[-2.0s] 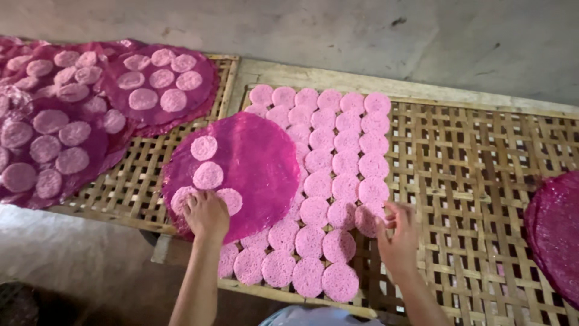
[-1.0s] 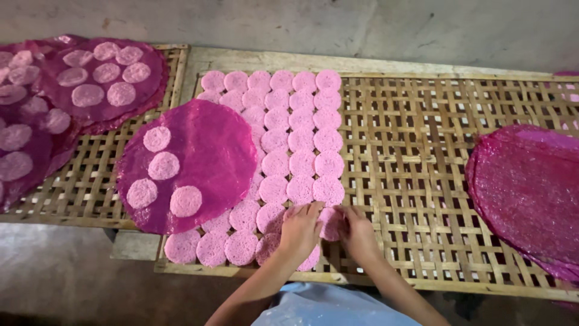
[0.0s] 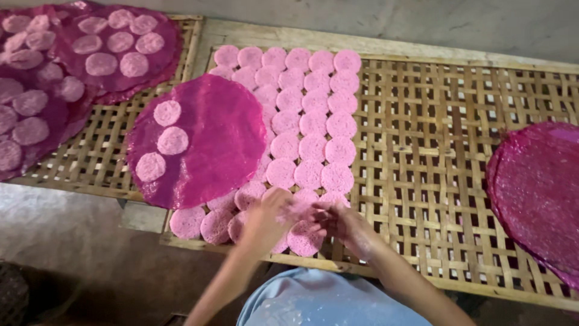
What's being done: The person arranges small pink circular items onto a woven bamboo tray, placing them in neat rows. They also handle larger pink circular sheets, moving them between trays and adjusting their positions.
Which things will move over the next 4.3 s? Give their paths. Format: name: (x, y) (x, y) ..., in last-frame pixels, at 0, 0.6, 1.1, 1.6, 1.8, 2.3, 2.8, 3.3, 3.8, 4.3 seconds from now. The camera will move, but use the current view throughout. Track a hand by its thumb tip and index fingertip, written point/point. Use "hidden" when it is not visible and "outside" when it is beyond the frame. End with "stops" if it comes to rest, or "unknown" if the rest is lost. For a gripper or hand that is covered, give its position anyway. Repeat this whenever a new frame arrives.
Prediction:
small pink disc: (303, 212) (334, 241) (340, 228) (334, 245) (331, 247) (336, 236) (339, 236) hidden hidden hidden
small pink disc: (173, 141) (173, 141) (173, 141) (173, 141) (173, 141) (180, 135) (235, 122) (382, 75) (376, 61) (376, 62)
small pink disc: (166, 112) (166, 112) (166, 112) (166, 112) (166, 112) (166, 112) (166, 112) (176, 101) (174, 101) (240, 67)
left hand: (293, 215)/(291, 200) (300, 225)/(295, 210) (263, 199)/(257, 187) (265, 198)/(260, 187) (261, 198)/(257, 187) (192, 155)/(182, 150) (236, 127)/(228, 119) (193, 98)/(171, 109) (172, 106)/(155, 101) (239, 74)/(226, 52)
right hand: (334, 204)/(318, 207) (346, 244)/(341, 225) (349, 246)/(347, 229) (349, 250)/(350, 234) (343, 249)/(349, 240) (347, 228)/(353, 216) (314, 171)/(311, 163) (377, 75)/(378, 68) (379, 55)/(382, 45) (374, 62)/(386, 51)

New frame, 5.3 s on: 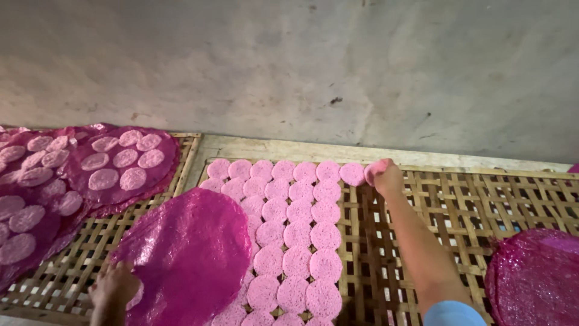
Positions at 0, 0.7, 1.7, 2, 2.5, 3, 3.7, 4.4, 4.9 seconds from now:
magenta round plastic sheet: (183, 259) (222, 245) (230, 233) (226, 232) (232, 236) (402, 214) outside hidden hidden
small pink disc: (131, 292) (299, 249) (401, 173) (401, 168) stops
left hand: (134, 274)/(123, 254) (302, 261)/(291, 238) (243, 277)/(241, 268) (242, 270)/(240, 261) (227, 304)/(222, 289) (217, 314)/(215, 298) outside outside outside
right hand: (378, 169)/(383, 159) (307, 227)/(298, 228) (404, 178)/(411, 164) (297, 224)/(297, 219) (272, 225)/(274, 223) (496, 235)/(484, 227) outside (199, 322)/(191, 306) (120, 252)/(120, 244)

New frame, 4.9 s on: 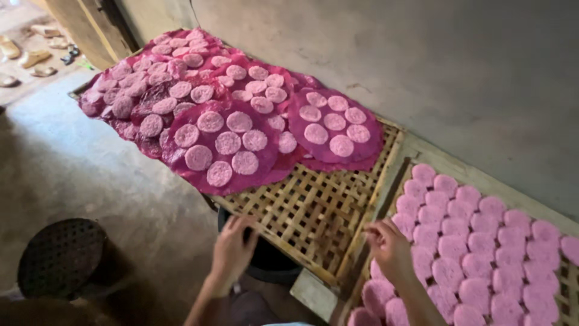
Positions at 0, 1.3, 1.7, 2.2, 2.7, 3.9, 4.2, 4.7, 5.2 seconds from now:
magenta round plastic sheet: (223, 147) (244, 169) (222, 174) (219, 176) (222, 169) outside (437, 324) (443, 305) (443, 305)
small pink disc: (254, 139) (251, 132) (230, 136) (232, 143) (238, 140) outside outside outside (572, 315)
small pink disc: (239, 121) (235, 125) (213, 128) (214, 133) (220, 130) outside (491, 312) (512, 291) (512, 291)
small pink disc: (210, 121) (203, 112) (179, 120) (183, 129) (191, 128) (419, 290) (464, 271) (468, 260) (468, 260)
small pink disc: (245, 163) (260, 159) (238, 164) (239, 173) (245, 167) outside outside outside outside
small pink disc: (228, 143) (235, 150) (210, 155) (211, 162) (217, 158) outside outside (491, 322) (491, 322)
small pink disc: (186, 136) (184, 138) (175, 148) (178, 157) (188, 154) (386, 303) (432, 290) (437, 278) (437, 278)
small pink disc: (219, 174) (248, 180) (224, 191) (223, 198) (229, 190) outside outside outside outside
small pink disc: (198, 158) (196, 162) (186, 173) (188, 183) (197, 180) outside outside (445, 325) (445, 325)
left hand: (256, 231)/(255, 219) (176, 146)/(177, 141) (167, 152)/(173, 153) (164, 151)/(169, 154) (170, 142)/(173, 140) (387, 272)/(395, 264) (433, 265)/(435, 257) (506, 318)/(517, 311) (563, 309)/(555, 294)
right hand: (368, 235)/(367, 227) (203, 140)/(202, 137) (247, 138)/(260, 131) (257, 157)/(271, 153) (263, 165)/(282, 161) outside outside outside (566, 303)/(557, 301)

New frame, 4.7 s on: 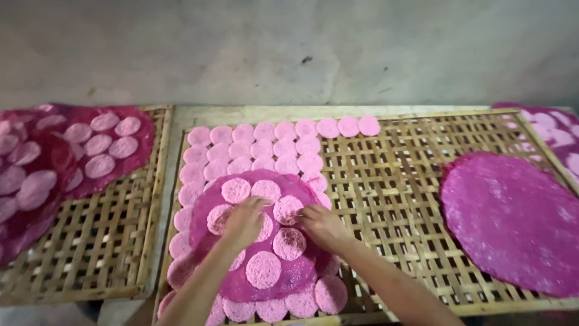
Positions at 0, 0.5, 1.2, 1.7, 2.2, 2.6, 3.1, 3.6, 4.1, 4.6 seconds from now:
small pink disc: (289, 210) (308, 182) (332, 143) (340, 139) stops
small pink disc: (265, 192) (265, 192) (273, 189) (334, 157) (353, 145) (359, 139) stops
small pink disc: (236, 190) (236, 190) (236, 190) (236, 190) (238, 189) (328, 167) (371, 145) (380, 139) stops
small pink disc: (289, 244) (289, 244) (289, 244) (289, 244) (289, 244) (289, 244) (291, 243) (340, 205) (338, 161) (332, 160)
left hand: (264, 214)/(270, 203) (301, 182)/(296, 175) (263, 190)/(258, 180) (290, 170)/(287, 165) (237, 189)/(226, 178) (335, 173)/(328, 155) (278, 249)/(276, 231) (338, 206)/(336, 205) (325, 161)/(324, 156) (261, 216)/(257, 200)
right hand: (306, 227)/(301, 219) (310, 176)/(307, 178) (332, 141)/(331, 130) (338, 157)/(331, 155) (353, 142)/(353, 136) (334, 158)/(320, 162) (375, 145)/(376, 134) (345, 189)/(336, 201) (337, 163)/(334, 158) (333, 161)/(333, 151)

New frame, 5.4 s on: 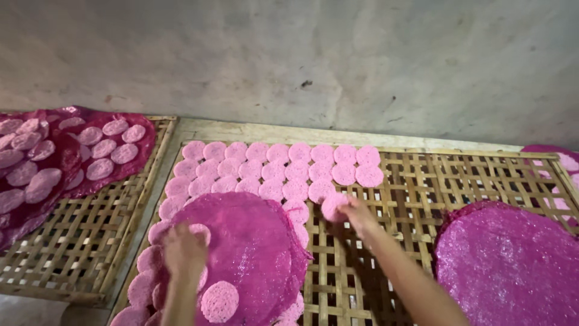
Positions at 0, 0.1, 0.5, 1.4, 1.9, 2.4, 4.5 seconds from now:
small pink disc: (336, 207) (338, 197) (342, 194) (345, 190) stops
small pink disc: (197, 235) (194, 236) (205, 227) (370, 192) stops
small pink disc: (220, 302) (220, 302) (220, 302) (223, 298) (291, 253) (319, 208) (321, 209)
small pink disc: (198, 277) (198, 277) (198, 277) (198, 277) (198, 277) (197, 274) (348, 210)
left hand: (204, 234)/(185, 224) (191, 239)/(172, 232) (211, 232)/(202, 217) (219, 293)/(218, 279) (282, 275)/(278, 258) (193, 273)/(187, 263) (269, 232)/(260, 219)
right hand: (339, 209)/(336, 203) (340, 198)/(336, 189) (341, 193)/(344, 177) (373, 191)/(379, 180) (297, 248)/(286, 241) (321, 207)/(321, 193) unknown

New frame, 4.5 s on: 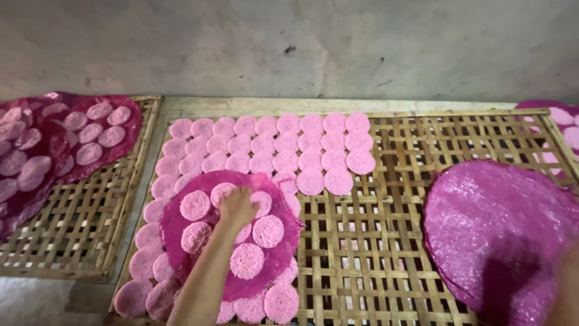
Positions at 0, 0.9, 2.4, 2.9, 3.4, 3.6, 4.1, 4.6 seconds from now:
small pink disc: (259, 204) (359, 175) stops
small pink disc: (268, 231) (268, 231) (304, 200) stops
small pink disc: (223, 195) (223, 195) (225, 189) (293, 217) (332, 202) stops
small pink disc: (240, 231) (240, 231) (240, 231) (240, 231) (238, 224) (247, 218) (352, 208) (365, 207)
left hand: (257, 203)/(247, 192) (351, 179)/(348, 171) (219, 192)/(209, 185) (274, 226)/(271, 211) (236, 226)/(230, 222) (253, 226)/(251, 224) (255, 256)/(252, 232) (262, 269)/(261, 263)

